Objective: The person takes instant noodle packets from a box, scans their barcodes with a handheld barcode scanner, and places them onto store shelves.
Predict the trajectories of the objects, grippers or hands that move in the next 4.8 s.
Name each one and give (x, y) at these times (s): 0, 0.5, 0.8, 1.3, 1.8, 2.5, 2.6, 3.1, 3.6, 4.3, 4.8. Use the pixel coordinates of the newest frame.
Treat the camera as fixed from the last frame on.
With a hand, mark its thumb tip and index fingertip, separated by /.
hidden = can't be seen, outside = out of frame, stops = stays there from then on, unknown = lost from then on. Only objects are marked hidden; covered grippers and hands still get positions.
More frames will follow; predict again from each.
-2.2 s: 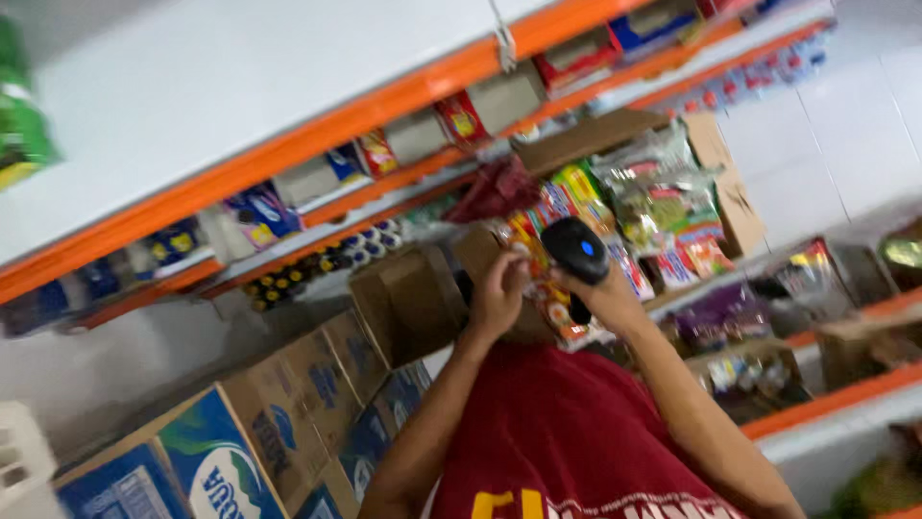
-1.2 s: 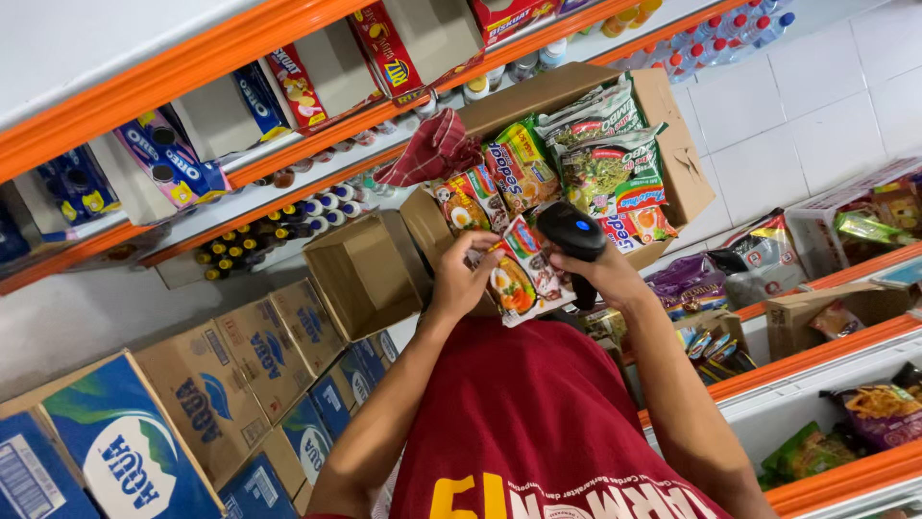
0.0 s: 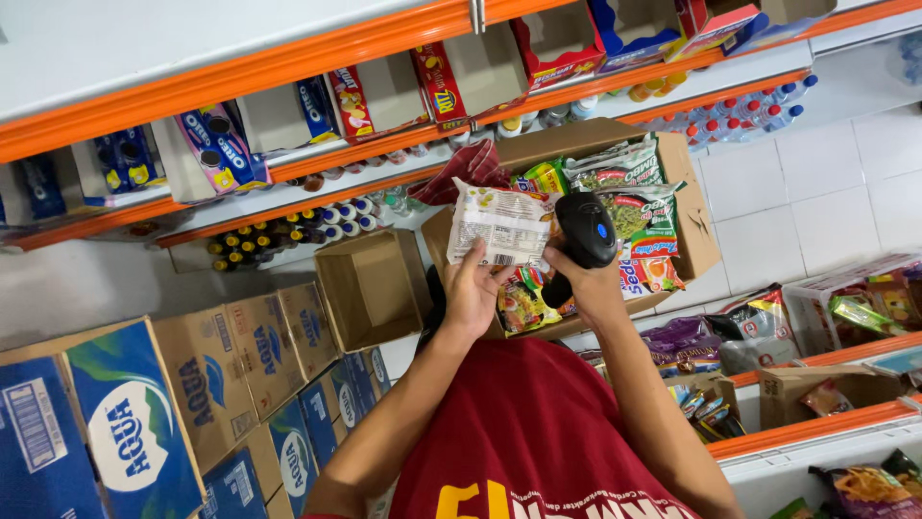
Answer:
black handheld barcode scanner: (583, 234) (572, 220) (581, 207) (571, 211) (508, 262) (522, 222) (516, 209) (509, 189) (459, 195) (166, 74) outside
white and red Indomie noodle packet: (501, 226) (489, 222) (483, 214) (451, 193) (446, 186) (430, 195) (432, 204) (419, 215) (373, 233) (58, 172) outside
left hand: (478, 245)/(487, 227) (467, 242)/(480, 223) (448, 234)/(465, 220) (422, 220)/(436, 201) (417, 213)/(433, 195) (425, 223)/(430, 201) (440, 238)/(422, 204) (382, 253)/(339, 222) (318, 255)/(338, 239) (93, 224)/(47, 218) outside
right hand: (545, 255)/(554, 241) (539, 251)/(551, 223) (542, 235)/(558, 207) (540, 228)/(547, 224) (486, 287)/(491, 277) (482, 250)/(493, 219) (473, 244)/(488, 209) (469, 219)/(488, 169) (424, 234)/(431, 185) (155, 128)/(144, 91) outside

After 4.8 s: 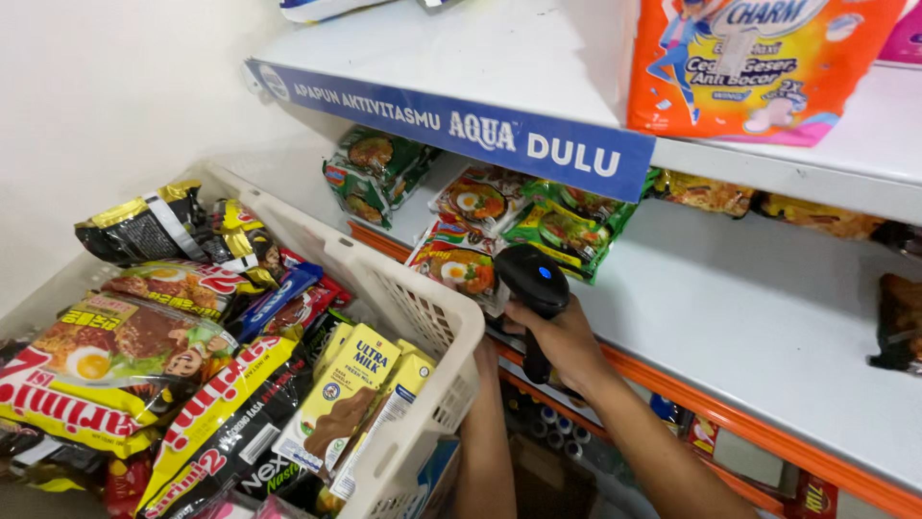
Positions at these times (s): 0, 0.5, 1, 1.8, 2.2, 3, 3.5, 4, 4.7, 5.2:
black handheld barcode scanner: (533, 284) (525, 264) (521, 258) outside outside outside outside outside outside outside
white and red Indomie noodle packet: (458, 265) (446, 231) (446, 213) hidden hidden hidden hidden hidden hidden hidden
left hand: (454, 296)/(448, 278) (433, 240)/(419, 241) (452, 236)/(442, 216) outside outside outside outside outside outside outside
right hand: (508, 308)/(510, 292) (505, 290)/(507, 267) (498, 281)/(498, 262) outside outside outside outside outside outside outside

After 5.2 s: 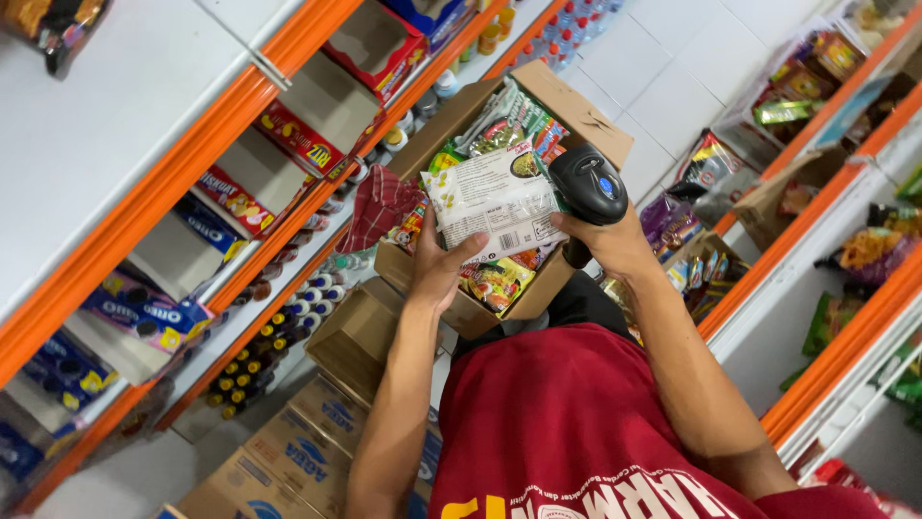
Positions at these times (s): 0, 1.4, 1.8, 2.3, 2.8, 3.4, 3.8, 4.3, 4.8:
black handheld barcode scanner: (588, 187) (651, 84) outside outside outside outside outside outside outside
green Indomie Jumbo noodle packet: (493, 203) (553, 63) (629, 13) outside outside outside outside outside outside
left hand: (483, 237)/(454, 190) (570, 106)/(508, 113) (633, 57)/(571, 81) outside outside outside outside outside outside
right hand: (552, 221)/(563, 189) (660, 112)/(643, 94) outside outside outside outside outside outside outside

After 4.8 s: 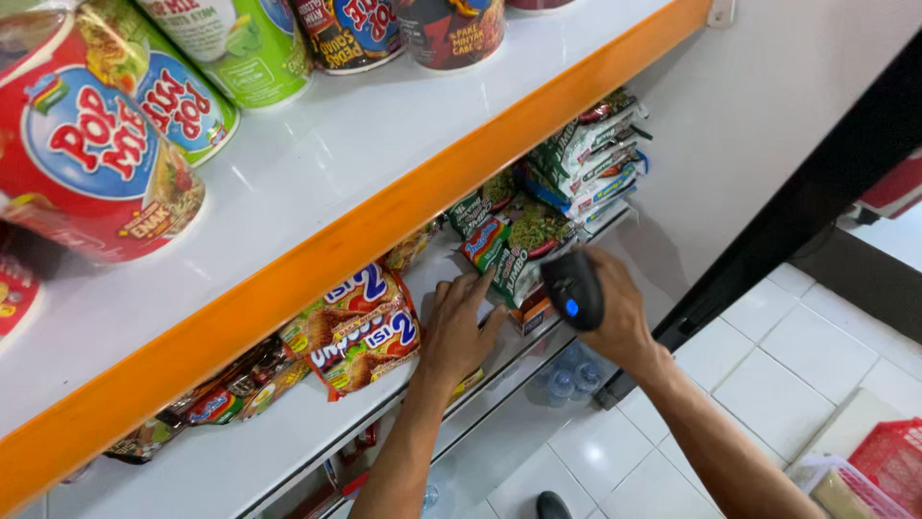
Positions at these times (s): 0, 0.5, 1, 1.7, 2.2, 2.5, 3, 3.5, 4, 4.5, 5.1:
black handheld barcode scanner: (572, 291) (560, 281) (420, 445) outside outside outside outside outside outside outside outside
green Indomie Jumbo noodle packet: (516, 244) (548, 215) (496, 183) hidden hidden hidden hidden hidden hidden hidden hidden
left hand: (502, 311)/(489, 264) (526, 292)/(510, 254) (374, 491)/(375, 482) outside outside outside outside outside outside outside outside
right hand: (557, 303)/(578, 254) (564, 295)/(552, 241) (416, 476)/(410, 455) outside outside outside outside outside outside outside outside

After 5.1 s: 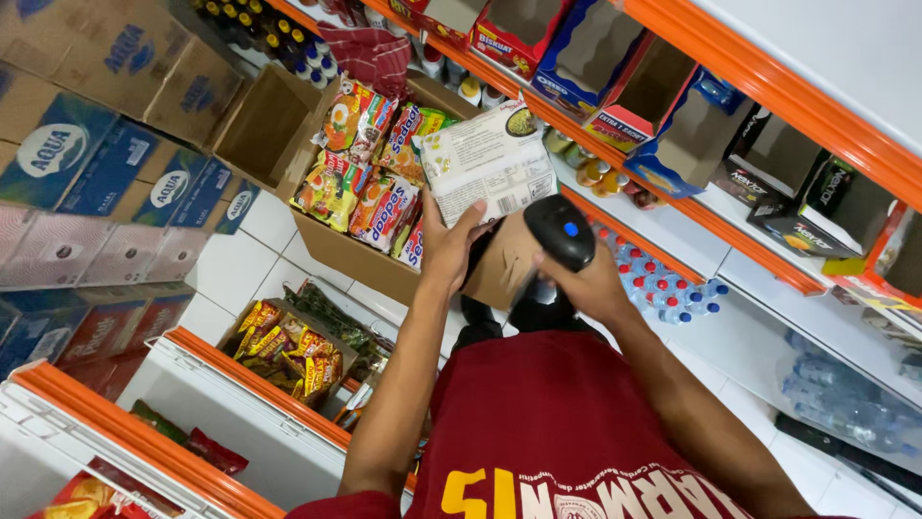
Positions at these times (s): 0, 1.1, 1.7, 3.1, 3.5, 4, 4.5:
black handheld barcode scanner: (560, 234) outside outside outside outside outside outside
green Indomie Jumbo noodle packet: (487, 164) outside outside outside outside outside hidden
left hand: (482, 207)/(446, 169) (867, 428)/outside outside outside outside outside outside
right hand: (542, 256)/(551, 238) (882, 397)/outside outside outside outside outside outside

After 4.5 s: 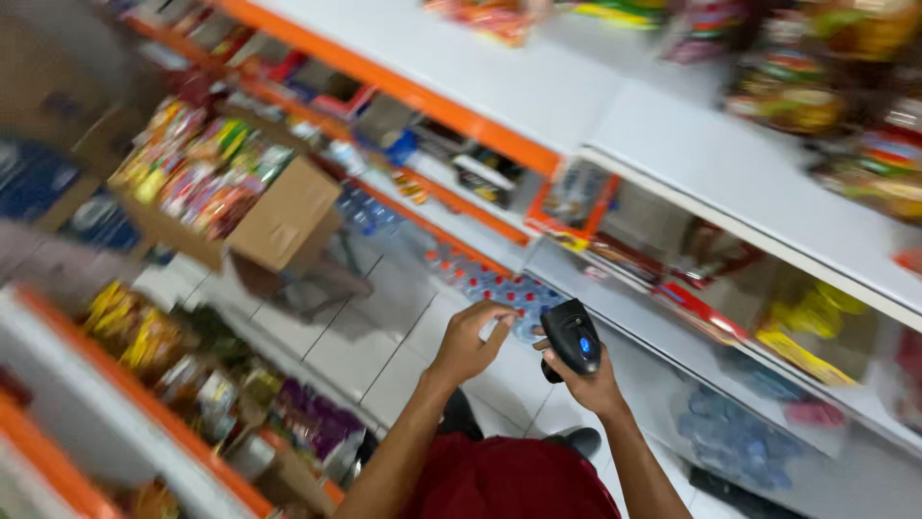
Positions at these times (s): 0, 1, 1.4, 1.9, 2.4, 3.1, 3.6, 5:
black handheld barcode scanner: (571, 339) (292, 169) (262, 155) (262, 145) (189, 153) (198, 109) (162, 152) (371, 190)
green Indomie Jumbo noodle packet: (262, 166) (262, 166) (262, 166) (237, 168) (158, 156) (144, 139) (117, 138) (302, 157)
left hand: (512, 319)/(515, 314) (210, 201)/(205, 197) (227, 213)/(200, 196) (202, 209)/(190, 193) (141, 152)/(163, 158) (138, 157)/(156, 157) (118, 154)/(139, 150) (272, 203)/(269, 156)
right hand: (544, 355)/(545, 331) (285, 184)/(298, 184) (259, 172)/(267, 159) (255, 165)/(263, 157) (183, 166)/(186, 142) (180, 135)/(191, 119) (151, 167)/(160, 159) (325, 194)/(363, 176)

